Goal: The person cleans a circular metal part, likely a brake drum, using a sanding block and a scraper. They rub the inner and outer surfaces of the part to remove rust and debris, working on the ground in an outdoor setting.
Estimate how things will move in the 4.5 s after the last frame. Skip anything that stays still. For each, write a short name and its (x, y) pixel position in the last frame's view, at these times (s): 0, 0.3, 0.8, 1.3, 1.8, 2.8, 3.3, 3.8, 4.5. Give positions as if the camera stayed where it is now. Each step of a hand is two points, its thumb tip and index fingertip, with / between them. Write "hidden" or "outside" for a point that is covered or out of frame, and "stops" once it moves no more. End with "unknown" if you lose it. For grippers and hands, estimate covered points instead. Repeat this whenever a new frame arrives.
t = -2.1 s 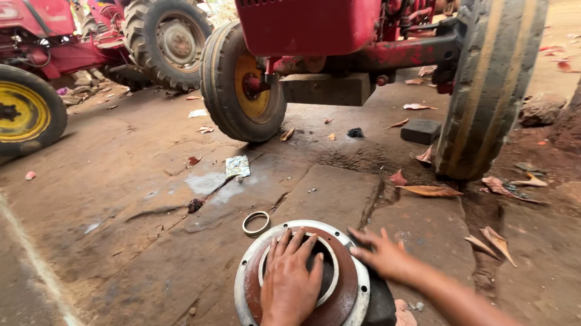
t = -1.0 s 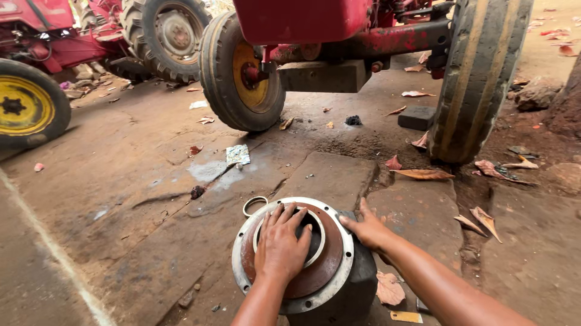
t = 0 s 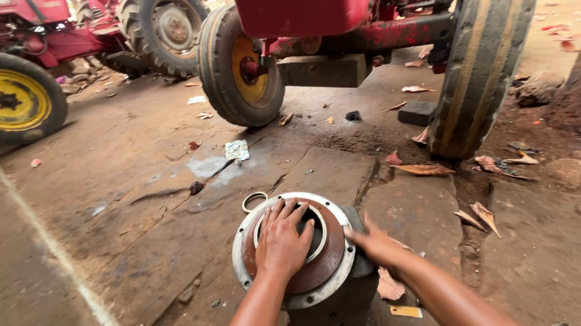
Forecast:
small dark folded piece of sandpaper: (351, 220) (351, 209) (350, 206) (350, 206) (351, 207) (351, 217) (351, 223) (355, 229) (349, 219)
right hand: (346, 227)/(371, 210) (344, 213)/(373, 200) (337, 203)/(362, 185) (341, 214)/(359, 197) (341, 211)/(361, 192) (331, 262)/(344, 215) (337, 293)/(345, 236) (342, 282)/(346, 232) (361, 257)/(342, 229)

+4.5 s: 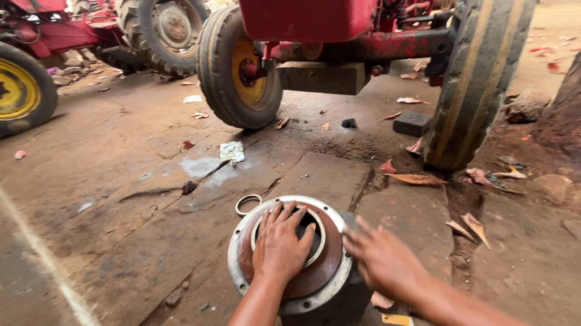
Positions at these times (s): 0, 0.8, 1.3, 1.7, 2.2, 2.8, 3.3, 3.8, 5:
left hand: (313, 227)/(304, 204) (313, 227)/(303, 206) (313, 225)/(304, 205) (314, 224)/(305, 205) (314, 224)/(304, 204) (313, 229)/(303, 209) (313, 227)/(303, 208) (313, 226)/(304, 207) (324, 259)/(311, 243)
right hand: (360, 263)/(341, 234) (371, 268)/(344, 238) (372, 266)/(346, 238) (370, 277)/(349, 246) (385, 272)/(348, 240) (362, 261)/(347, 232) (355, 253)/(338, 228) (357, 264)/(344, 231) (357, 278)/(345, 241)

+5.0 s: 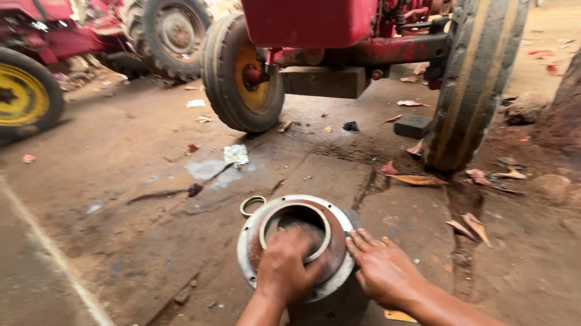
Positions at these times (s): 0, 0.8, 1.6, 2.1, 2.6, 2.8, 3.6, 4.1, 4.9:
small dark folded piece of sandpaper: (353, 226) hidden (350, 220) (349, 224) (357, 227) (350, 213) (352, 215) (352, 216) (354, 220)
left hand: (328, 253)/(315, 238) (338, 238)/(325, 245) (333, 234)/(318, 243) (330, 236)/(317, 244) (336, 229)/(319, 239) (337, 234)/(321, 242) (337, 233)/(322, 243) (333, 231)/(318, 241) (333, 235)/(320, 246)
right hand: (360, 271)/(348, 236) (366, 262)/(352, 238) (359, 258)/(344, 229) (366, 268)/(348, 237) (371, 267)/(352, 231) (361, 243)/(348, 218) (365, 254)/(352, 226) (360, 242)/(348, 220) (360, 229)/(354, 229)

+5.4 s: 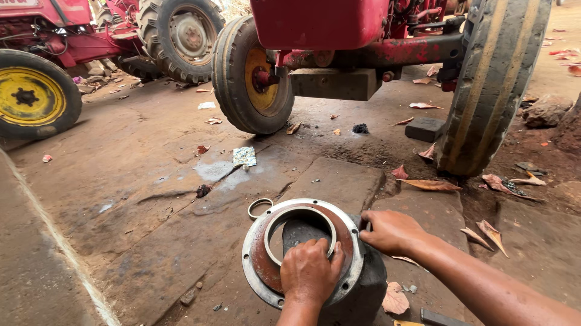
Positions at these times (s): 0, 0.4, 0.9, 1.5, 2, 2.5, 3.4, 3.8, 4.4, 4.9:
small dark folded piece of sandpaper: (365, 225) (360, 241) (362, 227) (356, 230) (366, 232) (353, 219) (359, 227) (363, 233) (358, 223) (364, 239)
right hand: (364, 233)/(364, 227) (374, 239)/(362, 228) (372, 287)/(356, 243) (368, 276)/(353, 240) (376, 271)/(354, 238) (371, 250)/(350, 227) (371, 271)/(356, 239) (377, 283)/(357, 243) (374, 269)/(364, 238) (377, 286)/(360, 248)

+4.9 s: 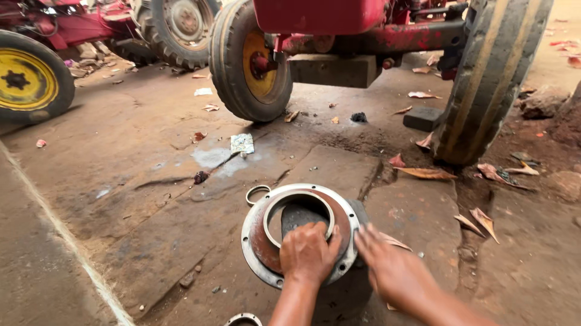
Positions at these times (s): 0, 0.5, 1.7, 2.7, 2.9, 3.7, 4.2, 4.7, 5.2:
small dark folded piece of sandpaper: (359, 220) (360, 223) (358, 224) (358, 209) (359, 220) (359, 217) (354, 206) (365, 239) (355, 205)
right hand: (370, 264)/(354, 228) (365, 278)/(352, 235) (361, 255)/(352, 225) (360, 238)/(347, 217) (358, 272)/(350, 228) (334, 303)/(355, 230) (334, 283)/(355, 221) (358, 242)/(361, 234) (352, 216)/(363, 221)

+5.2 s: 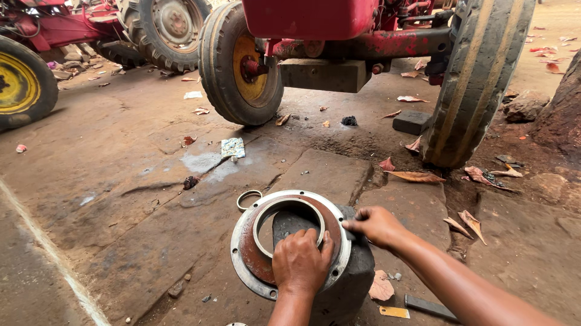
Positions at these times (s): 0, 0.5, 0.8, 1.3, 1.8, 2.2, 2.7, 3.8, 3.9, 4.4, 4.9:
small dark folded piece of sandpaper: (350, 217) (365, 228) (368, 236) (351, 216) (352, 217) (351, 213) (344, 209) (351, 233) (350, 215) stops
right hand: (346, 228)/(357, 234) (343, 226)/(354, 229) (346, 230)/(359, 234) (346, 227)/(355, 226) (344, 228)/(356, 229) (341, 218)/(351, 220) (338, 217)/(346, 209) (346, 236)/(351, 227) (338, 225)/(345, 216) (340, 225)/(348, 217) (348, 228)/(352, 217)

